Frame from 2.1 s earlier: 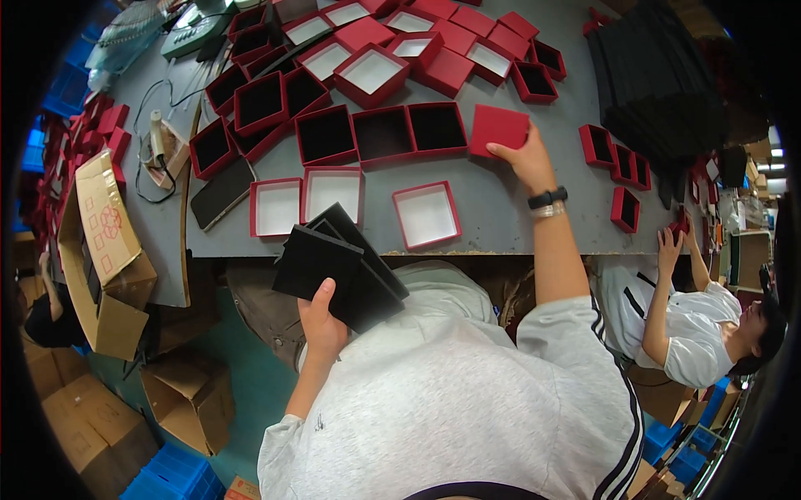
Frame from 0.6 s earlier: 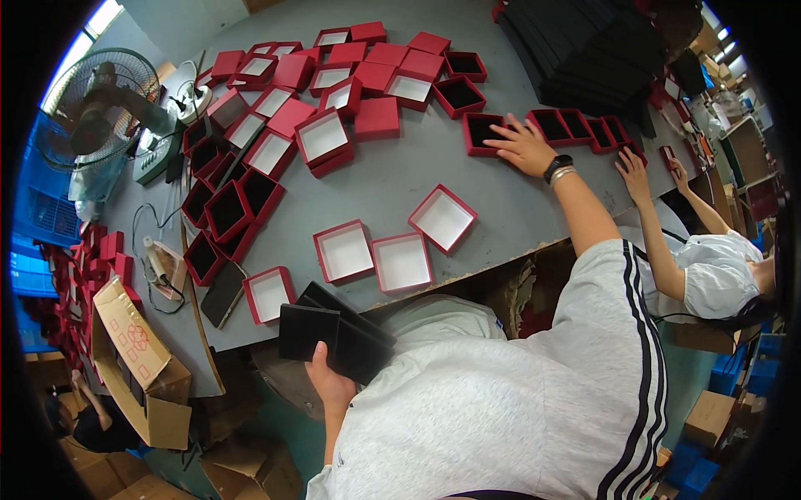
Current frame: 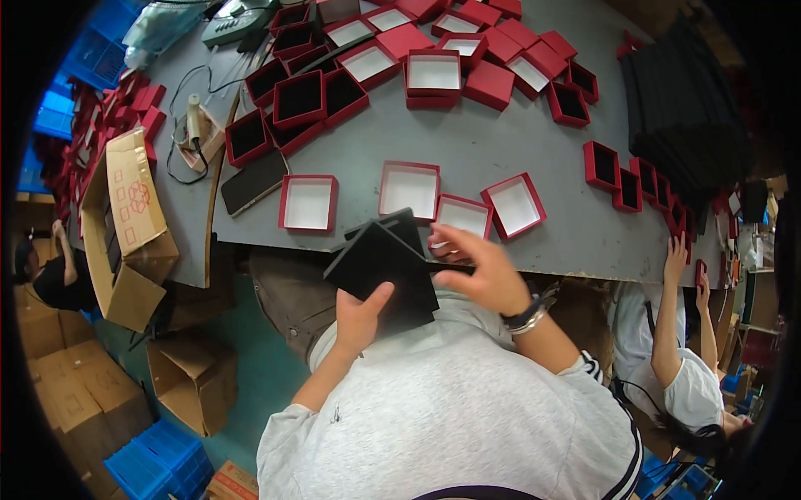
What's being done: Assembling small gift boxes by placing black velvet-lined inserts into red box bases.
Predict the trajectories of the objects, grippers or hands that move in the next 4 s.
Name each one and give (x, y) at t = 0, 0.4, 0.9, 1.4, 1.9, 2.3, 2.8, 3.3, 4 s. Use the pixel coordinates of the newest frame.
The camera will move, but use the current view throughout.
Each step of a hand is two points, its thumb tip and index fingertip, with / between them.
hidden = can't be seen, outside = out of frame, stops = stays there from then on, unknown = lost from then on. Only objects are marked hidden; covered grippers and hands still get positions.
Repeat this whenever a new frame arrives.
stack of black inserts: (384, 269) (394, 274) (438, 292) (434, 286) (438, 291) (439, 295) (437, 298) (427, 295) (341, 252)
black velvet insert: hidden (400, 273) (471, 230) (457, 227) (450, 227) stops
left hand: (382, 283)/(368, 255) (417, 304)/(405, 270) (414, 293)/(427, 274) (419, 296)/(428, 273) (413, 295)/(427, 278) (411, 294)/(426, 282) (409, 296)/(425, 283) (401, 299)/(413, 277) (354, 273)/(340, 253)
right hand: (436, 278)/(433, 233) (408, 296)/(416, 258) (488, 243)/(505, 215) (476, 225)/(484, 207) (459, 242)/(469, 214) (451, 274)/(451, 254) (448, 278)/(434, 235) (455, 262)/(453, 224) (417, 293)/(420, 270)

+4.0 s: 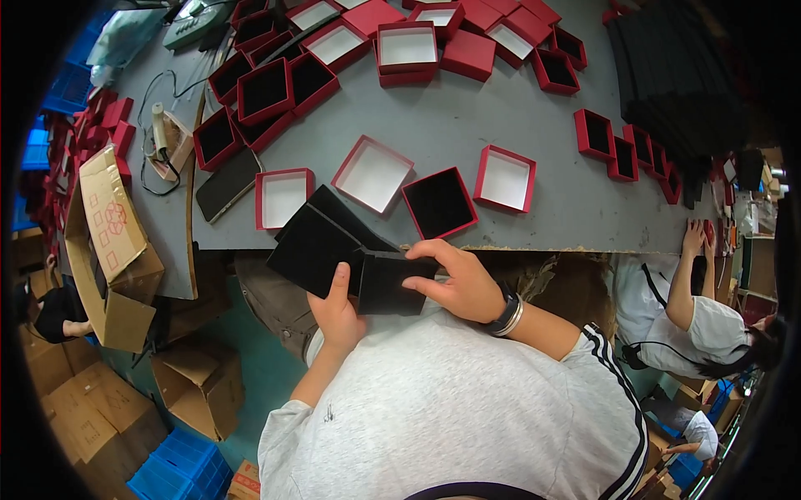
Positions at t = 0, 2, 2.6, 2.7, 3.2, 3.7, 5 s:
red box base: (506, 179) (499, 186) (493, 177) (495, 177) (499, 174) (501, 168) (510, 149)
stack of black inserts: (325, 246) (377, 260) (378, 257) (376, 259) (380, 259) hidden (376, 258)
black velvet insert: (396, 282) (502, 186) (495, 176) (496, 176) (501, 172) (503, 168) (513, 147)
left hand: (340, 267)/(325, 246) (391, 288)/(374, 259) stops
right hand: (408, 284)/(410, 259) (500, 227)/(488, 165) (466, 199)/(469, 147) (471, 197)/(473, 146) (489, 224)/(489, 192) (491, 217)/(488, 196) (505, 194)/(516, 166)

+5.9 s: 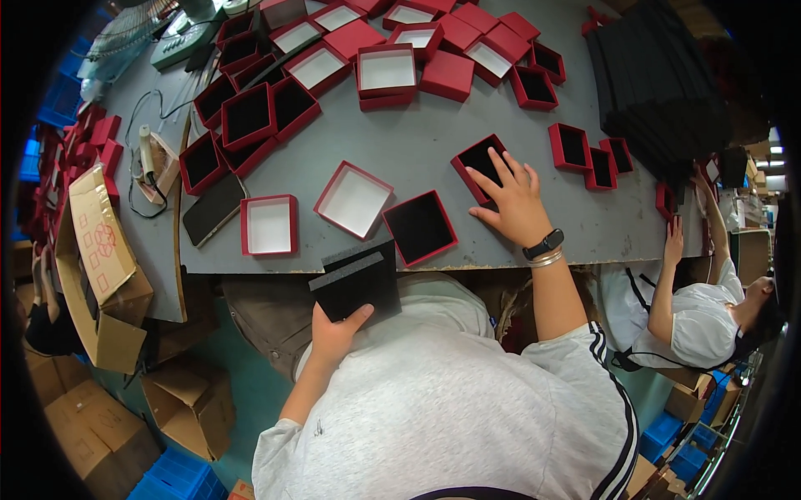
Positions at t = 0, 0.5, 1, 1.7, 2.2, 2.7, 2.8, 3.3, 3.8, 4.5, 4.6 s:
red box base: (483, 169) (538, 177) (574, 197) stops
red box base: (421, 229) (421, 229) (444, 211) (528, 187) stops
stack of black inserts: (354, 282) (351, 280) (335, 292) (351, 298) (357, 305) (364, 282) (371, 270) (375, 270) (324, 294) (328, 290) (330, 289)
black velvet insert: (421, 229) (421, 229) (445, 209) (530, 185) stops
black velvet insert: (484, 167) (541, 176) (577, 196) stops
black velvet insert: hidden hidden hidden (343, 302) (347, 273) (342, 196) (340, 196) (340, 205) (354, 211) stops
right hand: (473, 211)/(471, 168) (518, 212)/(535, 169) (432, 250)/(433, 210) (384, 293)/(367, 262) (370, 254)/(384, 238) (366, 172)/(370, 156) (367, 169)/(375, 157) (372, 185)/(382, 174) (390, 251)/(381, 214) (362, 237)/(356, 194) (363, 236)/(357, 194)

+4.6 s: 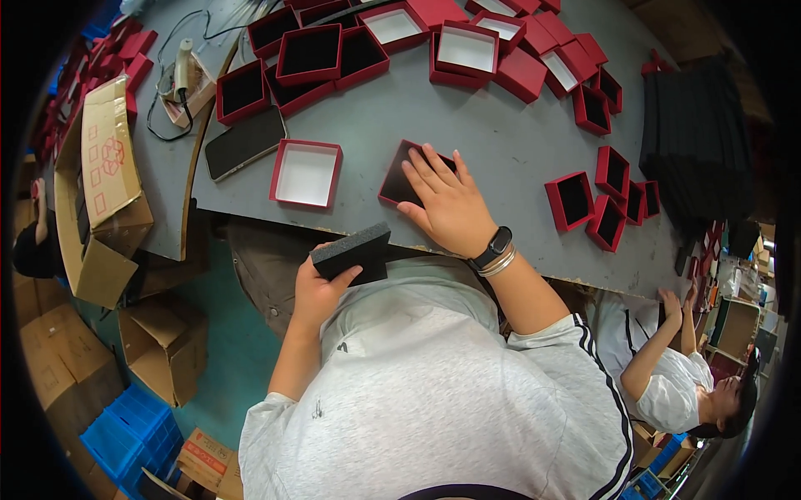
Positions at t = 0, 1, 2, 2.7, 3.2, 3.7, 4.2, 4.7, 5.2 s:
red box base: (417, 176) (432, 174) (599, 201) stops
red box base: (305, 174) (305, 174) (305, 174) (305, 174) (305, 174) (305, 174) (314, 163) (319, 164) (340, 169)
black velvet insert: (418, 175) (433, 173) (602, 201) stops
black velvet insert: hidden hidden hidden (348, 293) (327, 281) (293, 164) (307, 171) (308, 161) (342, 173)
black velvet insert: hidden hidden hidden (365, 226) (436, 165) (437, 179) (378, 184) (353, 239) (358, 245)
left hand: (358, 270)/(348, 249) (366, 272)/(358, 249) (359, 261)/(352, 239) (353, 289)/(342, 267) (315, 274)/(313, 261) (277, 171)/(261, 164) (329, 197)/(299, 175) (310, 194)/(314, 162) (343, 207)/(351, 179)
right hand: (403, 207)/(408, 163) (426, 224)/(427, 187) (564, 199)/(576, 184) (367, 213)/(369, 201) (465, 153)/(452, 146) (462, 181)/(462, 151) (402, 190)/(407, 150) (374, 231)/(340, 197) (378, 236)/(352, 223)

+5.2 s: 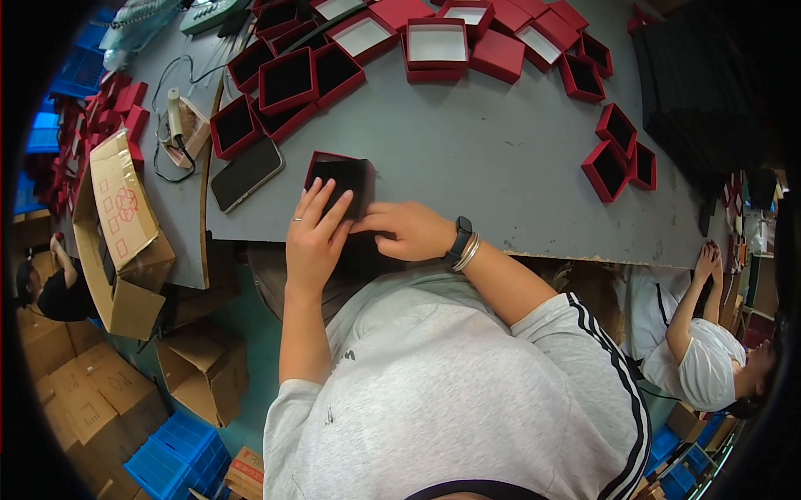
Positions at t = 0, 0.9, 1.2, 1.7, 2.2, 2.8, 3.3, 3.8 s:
red box base: (335, 184) (337, 179) (335, 179) (347, 177) (346, 179) (370, 177) (582, 162) (587, 153)
black velvet insert: (338, 187) (337, 180) (334, 179) (347, 177) (345, 179) (369, 177) (586, 163) (591, 153)
black velvet insert: (365, 252) (367, 248) (370, 249) (384, 236) (402, 229) (403, 239) (585, 218) (563, 201)
red box with black insert: (288, 80) (288, 80) (288, 80) (288, 80) (288, 80) (288, 80) (289, 77) (422, 118)
red box with black insert: (338, 72) (338, 72) (338, 72) (338, 72) (338, 72) (338, 72) (338, 72) (414, 83)
red box with black insert: (284, 119) (284, 119) (284, 119) (284, 119) (284, 119) (284, 119) (321, 119) (359, 120)
left hand: (345, 219)/(347, 191) (345, 209)/(312, 171) (346, 207)/(290, 167) (361, 214)/(300, 165) (360, 216)/(333, 179) (370, 216)/(334, 168) (298, 113)/(279, 79) (410, 163)/(414, 120)
right hand: (383, 241)/(357, 233) (383, 235)/(347, 206) (383, 226)/(353, 195) (382, 216)/(341, 192) (406, 206)/(374, 190) (399, 219)/(381, 213) (605, 212)/(607, 177) (586, 198)/(584, 161)

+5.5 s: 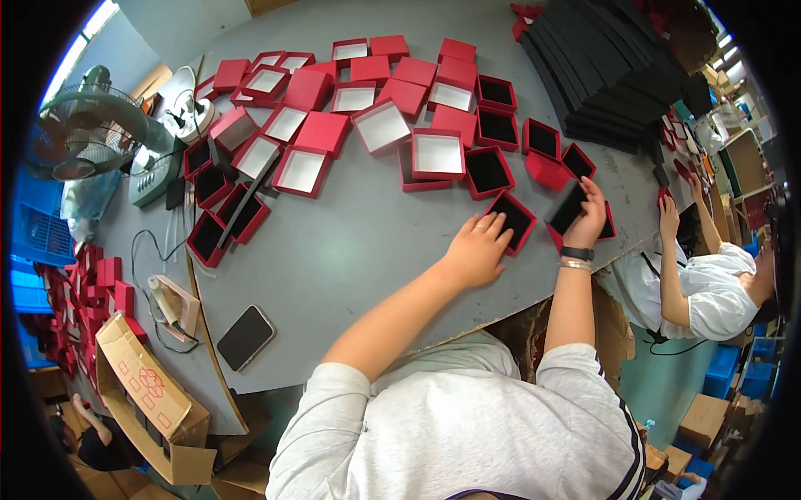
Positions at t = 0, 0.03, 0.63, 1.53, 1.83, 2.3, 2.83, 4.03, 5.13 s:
black velvet insert: (568, 207) (573, 210) (497, 236) (528, 244) (411, 272) (483, 293) (522, 240) (436, 272) (514, 298)
red box with black insert: (509, 221) (513, 221) (543, 217) hidden hidden hidden hidden hidden hidden
red box base: (438, 154) (438, 154) (374, 186) (318, 288) stops
red box with black insert: (208, 237) (208, 237) (208, 237) (225, 233) (293, 222) (416, 210) (419, 221) hidden hidden
red box with black insert: (242, 212) (242, 212) (242, 212) (260, 204) (338, 208) (477, 227) (560, 190) hidden hidden
red box with black insert: (213, 184) (213, 184) (213, 184) (213, 184) (213, 184) (213, 184) (240, 184) (378, 215) (575, 198)
red box with black insert: (199, 157) (199, 157) (199, 157) (199, 157) (199, 157) (199, 157) (199, 157) (192, 168) (537, 224)
thin black foam strip: (248, 197) (248, 197) (248, 197) (248, 197) (339, 176) (471, 185) (483, 204) stops
red box base: (302, 171) (302, 171) (302, 171) (302, 171) (375, 168) (438, 166) stops
left hand: (500, 260)/(510, 231) (502, 257)/(514, 230) (367, 228)/(365, 221) (268, 230)/(260, 226) (333, 238)/(328, 233) (421, 257)/(433, 238) (258, 207)/(254, 201) (199, 185)/(192, 173) (481, 275)/(505, 238)
right hand: (584, 201)/(585, 175) (588, 204)/(586, 179) (502, 206)/(508, 189) (535, 212)/(532, 187) (399, 235)/(380, 207) (476, 258)/(456, 236) (533, 208)/(524, 177) (440, 253)/(406, 232) (520, 265)/(504, 239)

